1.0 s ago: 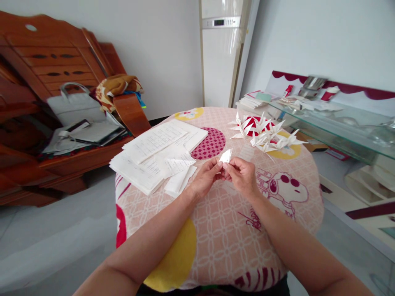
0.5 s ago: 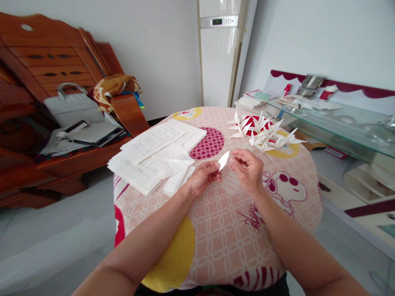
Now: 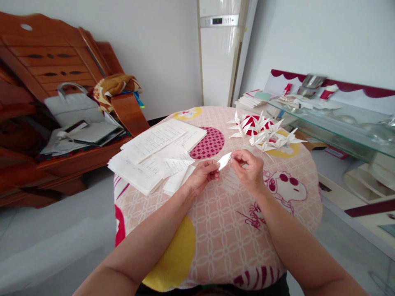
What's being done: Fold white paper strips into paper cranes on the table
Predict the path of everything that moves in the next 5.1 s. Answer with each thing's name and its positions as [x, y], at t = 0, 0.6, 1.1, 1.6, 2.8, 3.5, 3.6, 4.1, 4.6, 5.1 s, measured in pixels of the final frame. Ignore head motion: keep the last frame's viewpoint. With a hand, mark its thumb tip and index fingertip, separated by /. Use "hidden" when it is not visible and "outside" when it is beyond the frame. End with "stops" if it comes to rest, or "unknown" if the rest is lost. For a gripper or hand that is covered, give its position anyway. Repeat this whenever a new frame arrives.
left hand: [223, 165]/[217, 170] [224, 165]/[217, 170] [226, 165]/[220, 171] [224, 164]/[220, 170] [224, 168]/[222, 172] [224, 166]/[220, 171] [225, 167]/[221, 172] [223, 167]/[219, 171] [222, 162]/[218, 160] [223, 163]/[217, 165]
right hand: [232, 159]/[231, 158] [236, 161]/[233, 165] [236, 160]/[233, 165] [233, 158]/[232, 162] [231, 159]/[232, 161] [234, 153]/[232, 160] [233, 153]/[231, 162] [231, 156]/[229, 162] [226, 162]/[227, 170] [227, 162]/[225, 170]

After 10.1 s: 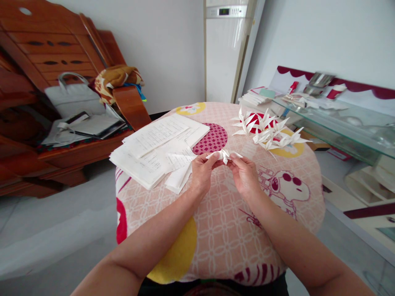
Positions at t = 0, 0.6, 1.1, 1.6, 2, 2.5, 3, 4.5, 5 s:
left hand: [221, 152]/[219, 156] [221, 154]/[220, 158] [220, 156]/[220, 159] [220, 153]/[219, 156] [221, 153]/[219, 156] [222, 155]/[222, 160] [221, 156]/[221, 160] [215, 156]/[219, 151] [215, 168]/[215, 165]
right hand: [230, 154]/[230, 158] [229, 156]/[228, 160] [228, 158]/[227, 160] [230, 154]/[231, 157] [231, 154]/[232, 156] [231, 157]/[229, 160] [230, 157]/[230, 159] [231, 159]/[223, 153] [228, 161]/[223, 155]

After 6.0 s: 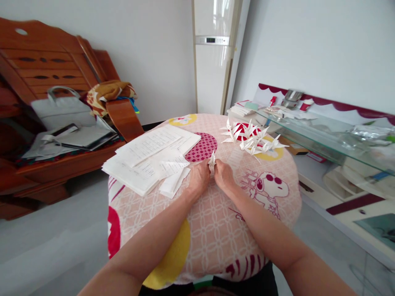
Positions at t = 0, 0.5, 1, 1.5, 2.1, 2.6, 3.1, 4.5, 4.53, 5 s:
white paper crane: [212, 162] [213, 161] [213, 161] [213, 161] [213, 162] [214, 165] [215, 172] [270, 148] stops
left hand: [205, 167]/[211, 167] [207, 165]/[211, 165] [207, 166]/[210, 164] [206, 165]/[211, 164] [208, 167]/[214, 167] [205, 180]/[207, 165] [207, 166]/[209, 170] [200, 167]/[203, 166] stops
right hand: [216, 165]/[212, 167] [216, 166]/[209, 169] [216, 166]/[209, 170] [215, 165]/[209, 170] [216, 165]/[212, 166] [225, 171]/[216, 160] [220, 162]/[220, 170] [268, 154]/[267, 155] stops

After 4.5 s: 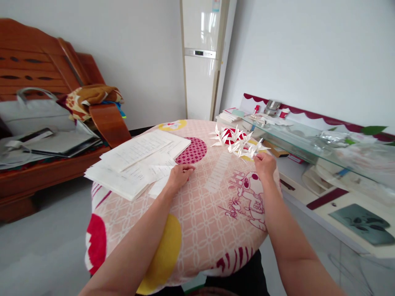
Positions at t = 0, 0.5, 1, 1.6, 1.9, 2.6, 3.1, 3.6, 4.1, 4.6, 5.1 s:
creased white paper square: [160, 171] [160, 171] [160, 171] [160, 171] [160, 171] [162, 165] [185, 156] [199, 165] [204, 165] [205, 176] [207, 173]
left hand: [191, 170]/[194, 170] [191, 170]/[193, 170] [192, 170]/[194, 170] [193, 172]/[196, 173] [187, 170]/[189, 170] [167, 166]/[161, 161] [185, 159]/[188, 160] [191, 160]/[185, 148] [192, 163]/[191, 158] [185, 172]/[193, 165] [196, 178]/[202, 175]
right hand: [254, 156]/[253, 157] [254, 159]/[253, 160] [252, 169]/[248, 172] [206, 176]/[213, 181] [208, 175]/[215, 181] [208, 174]/[214, 181] [207, 171]/[210, 157] [214, 166]/[210, 166] [218, 164]/[218, 165] [218, 174]/[217, 166] [223, 166]/[228, 175]

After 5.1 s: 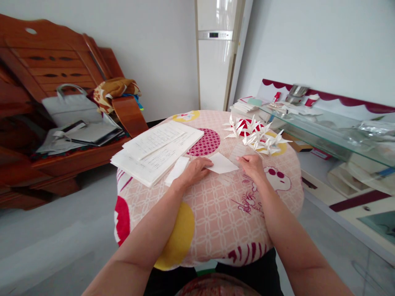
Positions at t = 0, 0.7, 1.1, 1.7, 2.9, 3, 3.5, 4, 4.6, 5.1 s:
left hand: [208, 170]/[214, 166] [209, 164]/[210, 158] [207, 165]/[209, 157] [208, 165]/[211, 162] [214, 167]/[217, 166] [214, 168]/[217, 166] [205, 167]/[213, 163] [198, 165]/[208, 161] [208, 166]/[215, 159] [206, 166]/[224, 153]
right hand: [236, 158]/[241, 168] [230, 166]/[228, 159] [231, 167]/[227, 163] [230, 168]/[226, 166] [233, 163]/[230, 164] [226, 164]/[223, 166] [230, 170]/[229, 171] [239, 167]/[234, 167] [229, 165]/[227, 156] [234, 165]/[231, 164]

